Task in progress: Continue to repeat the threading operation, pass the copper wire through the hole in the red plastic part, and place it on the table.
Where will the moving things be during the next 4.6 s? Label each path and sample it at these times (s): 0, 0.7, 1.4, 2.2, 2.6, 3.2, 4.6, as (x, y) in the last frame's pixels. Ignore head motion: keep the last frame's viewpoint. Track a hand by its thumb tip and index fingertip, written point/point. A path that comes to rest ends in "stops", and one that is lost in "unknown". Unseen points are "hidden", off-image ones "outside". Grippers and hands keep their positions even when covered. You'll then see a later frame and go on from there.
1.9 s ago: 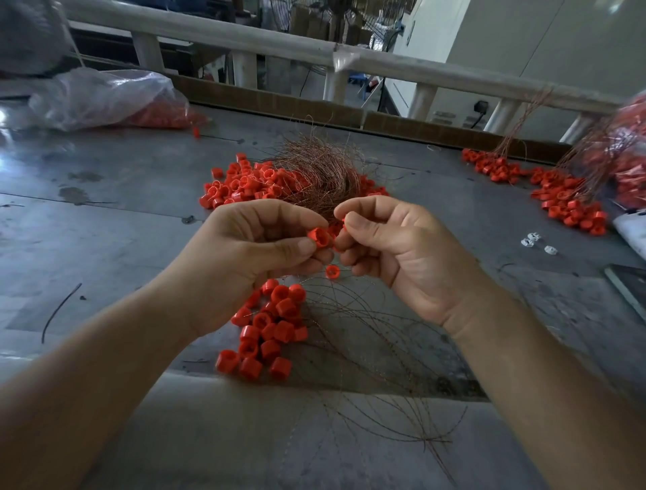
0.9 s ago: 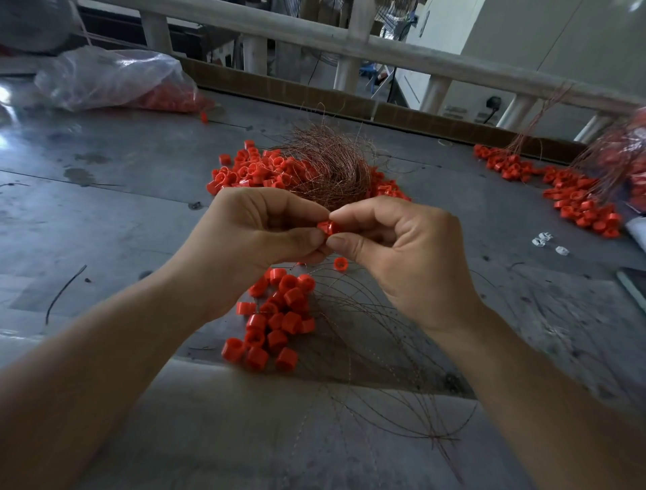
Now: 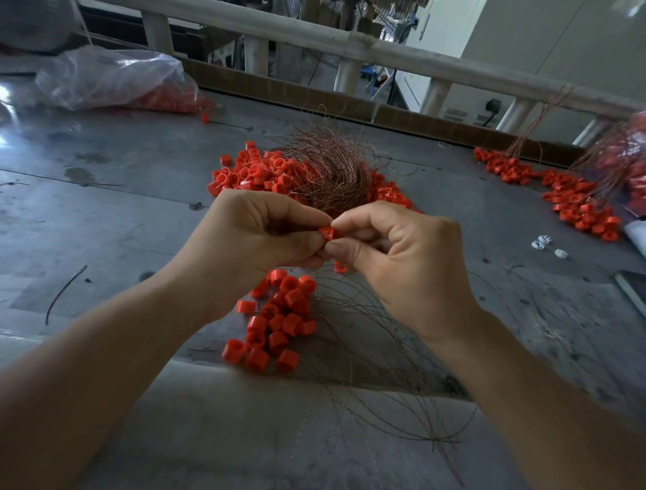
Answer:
red plastic cap: (326, 233) (332, 247) (336, 243) (340, 239) (338, 237) hidden (285, 297)
thin copper wire: (353, 288) (356, 300) (359, 298) (362, 295) (362, 293) hidden (363, 307)
left hand: (323, 250)/(339, 226) (332, 271)/(349, 243) (351, 274)/(350, 196) (325, 249)/(339, 191) (323, 245)/(338, 190) (364, 258)/(367, 212) (250, 212)/(255, 184)
right hand: (321, 241)/(325, 221) (318, 263)/(325, 232) (312, 263)/(314, 262) (322, 256)/(320, 216) (324, 253)/(318, 210) (318, 258)/(321, 262) (324, 266)/(327, 268)

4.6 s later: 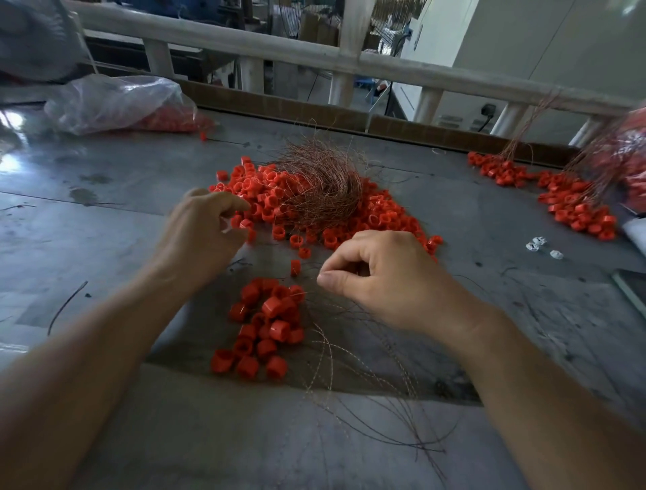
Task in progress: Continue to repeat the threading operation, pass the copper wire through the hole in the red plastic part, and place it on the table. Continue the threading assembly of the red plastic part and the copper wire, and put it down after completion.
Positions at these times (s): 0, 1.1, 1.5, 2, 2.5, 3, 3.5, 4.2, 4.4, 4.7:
red plastic cap: hidden (297, 237) (296, 237) (299, 235) (302, 234) (303, 229) (297, 219) (304, 226) stops
thin copper wire: hidden hidden (349, 212) (320, 231) (338, 223) (335, 222) (338, 220) (327, 231) (329, 229) (331, 228)
left hand: (242, 225)/(246, 198) (307, 254)/(310, 238) (307, 258)/(313, 235) (312, 245)/(326, 229) (311, 259)/(318, 229) (309, 252)/(318, 219) (296, 236)/(312, 209) (302, 251)/(323, 205) (299, 246)/(320, 203) (290, 249)/(321, 205)
right hand: (310, 274)/(313, 277) (324, 239)/(328, 197) (345, 217)/(349, 209) (331, 231)/(326, 225) (342, 222)/(339, 223) (337, 220)/(339, 225) (340, 219)/(340, 225) (330, 230)/(329, 234) (331, 229)/(332, 234) (332, 228)/(335, 232)

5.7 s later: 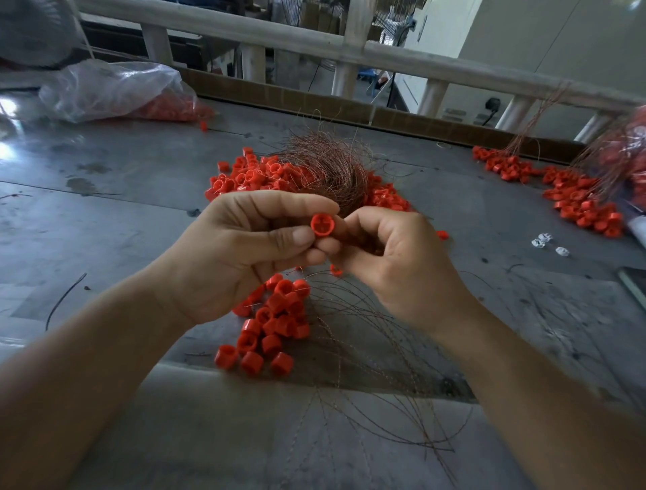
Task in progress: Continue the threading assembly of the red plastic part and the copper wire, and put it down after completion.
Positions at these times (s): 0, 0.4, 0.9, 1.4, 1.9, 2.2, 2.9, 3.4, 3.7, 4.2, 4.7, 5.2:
red plastic cap: (322, 224) (322, 228) (320, 228) (321, 234) (321, 235) (322, 236) (323, 237) (320, 236) (320, 238) (324, 245) stops
small red plastic insert: hidden hidden hidden (396, 202) (350, 221) (343, 229) (341, 223) (324, 234) (325, 237) (326, 246) (327, 243) hidden
thin copper wire: (338, 245) (340, 248) (380, 276) (385, 275) (368, 291) (367, 293) (367, 271) (348, 288) (350, 291) hidden hidden hidden
left hand: (306, 247)/(336, 215) (312, 247)/(339, 219) (310, 246)/(337, 219) (325, 259)/(340, 226) (313, 251)/(336, 230) (314, 254)/(338, 230) (315, 254)/(340, 225) (314, 254)/(327, 232) (316, 256)/(335, 234) (320, 262)/(343, 240) (317, 259)/(340, 241) (322, 261)/(336, 228)
right hand: (313, 249)/(319, 251) (316, 256)/(324, 256) (395, 227)/(392, 218) (392, 202)/(390, 195) (353, 223)/(339, 217) (346, 234)/(334, 224) (338, 236)/(335, 213) (311, 248)/(314, 219) (314, 250)/(317, 216) (313, 258)/(316, 223) (313, 252)/(318, 216) (311, 250)/(303, 201)

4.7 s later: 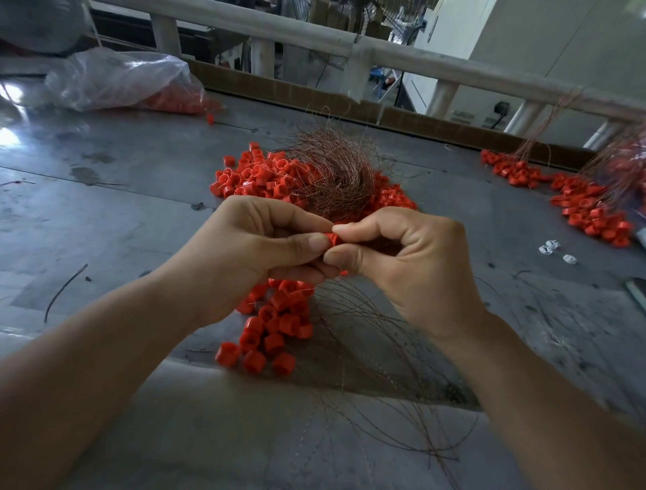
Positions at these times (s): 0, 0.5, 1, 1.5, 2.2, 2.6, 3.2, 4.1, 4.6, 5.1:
red plastic cap: (332, 239) (335, 238) (336, 247) (338, 243) (313, 220) (285, 222) (278, 278) stops
thin copper wire: hidden hidden hidden hidden (324, 241) (339, 234) (332, 286) hidden hidden hidden
left hand: (326, 256)/(349, 238) (331, 258)/(346, 225) (351, 265)/(352, 196) (353, 258)/(357, 186) (327, 227)/(332, 173) (279, 218)/(317, 178) (236, 194)/(253, 169) (257, 208)/(260, 203) (296, 223)/(308, 215) (315, 223)/(315, 220)
right hand: (320, 248)/(327, 211) (319, 246)/(312, 196) (312, 247)/(312, 251) (309, 250)/(316, 250) (306, 246)/(311, 215) (336, 235)/(337, 237) (320, 269)/(323, 274) (352, 231)/(357, 243) (337, 238)/(332, 195) (361, 214)/(354, 206)

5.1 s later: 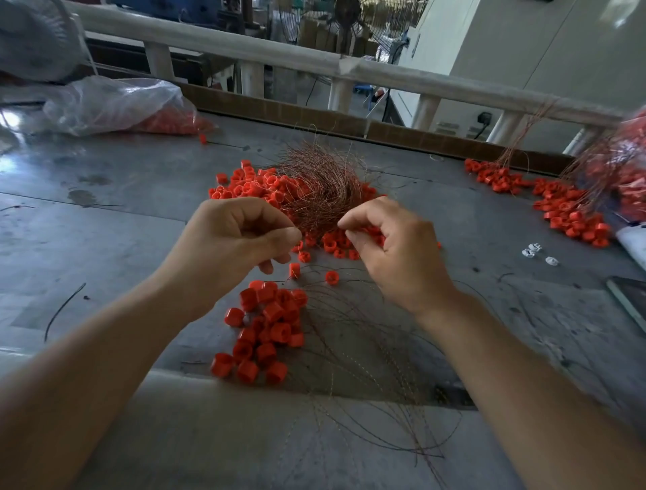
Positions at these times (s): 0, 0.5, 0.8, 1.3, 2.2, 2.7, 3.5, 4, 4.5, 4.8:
red plastic cap: hidden hidden hidden (305, 238) (297, 224) (302, 222) (318, 235) stops
thin copper wire: (337, 228) (316, 247) (315, 234) (340, 222) (340, 226) (340, 224) (333, 235) (336, 236) (336, 236) (337, 244)
left hand: (301, 239)/(302, 236) (333, 269)/(343, 251) (309, 246)/(322, 239) (310, 264)/(328, 226) (317, 260)/(315, 222) (308, 249)/(322, 216) (315, 263)/(336, 222) (312, 247)/(334, 217) (305, 257)/(333, 224) (305, 258)/(332, 229)
right hand: (347, 228)/(339, 221) (304, 246)/(312, 212) (315, 236)/(312, 225) (343, 219)/(342, 226) (342, 223)/(340, 232) (342, 223)/(340, 232) (329, 237)/(330, 249) (330, 235)/(332, 249) (330, 236)/(333, 249) (334, 241)/(329, 248)

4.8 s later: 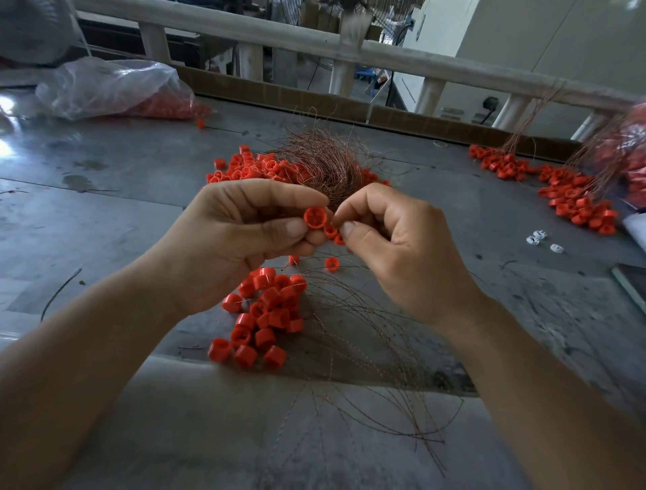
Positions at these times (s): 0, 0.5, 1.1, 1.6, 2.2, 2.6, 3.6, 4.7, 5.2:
red plastic cap: (315, 217) (316, 223) (312, 230) (316, 231) (314, 230) (314, 227) (305, 227) (315, 242) (321, 247)
small red plastic insert: hidden hidden hidden hidden (367, 202) (349, 209) (316, 226) (318, 242) hidden
thin copper wire: (335, 224) (335, 235) (384, 262) (381, 272) (382, 252) (374, 266) (345, 282) (345, 294) (351, 300)
left hand: (301, 238)/(329, 208) (301, 242)/(330, 222) (309, 248)/(328, 219) (300, 248)/(329, 223) (302, 249)/(330, 223) (299, 243)/(331, 225) (298, 244)/(315, 222) (308, 254)/(330, 240) (309, 254)/(331, 216)
right hand: (332, 222)/(326, 229) (319, 239)/(330, 221) (399, 211)/(403, 223) (373, 238)/(377, 236) (370, 214)/(352, 192) (352, 216)/(338, 202) (308, 239)/(305, 208) (303, 250)/(307, 226) (305, 261)/(294, 239)

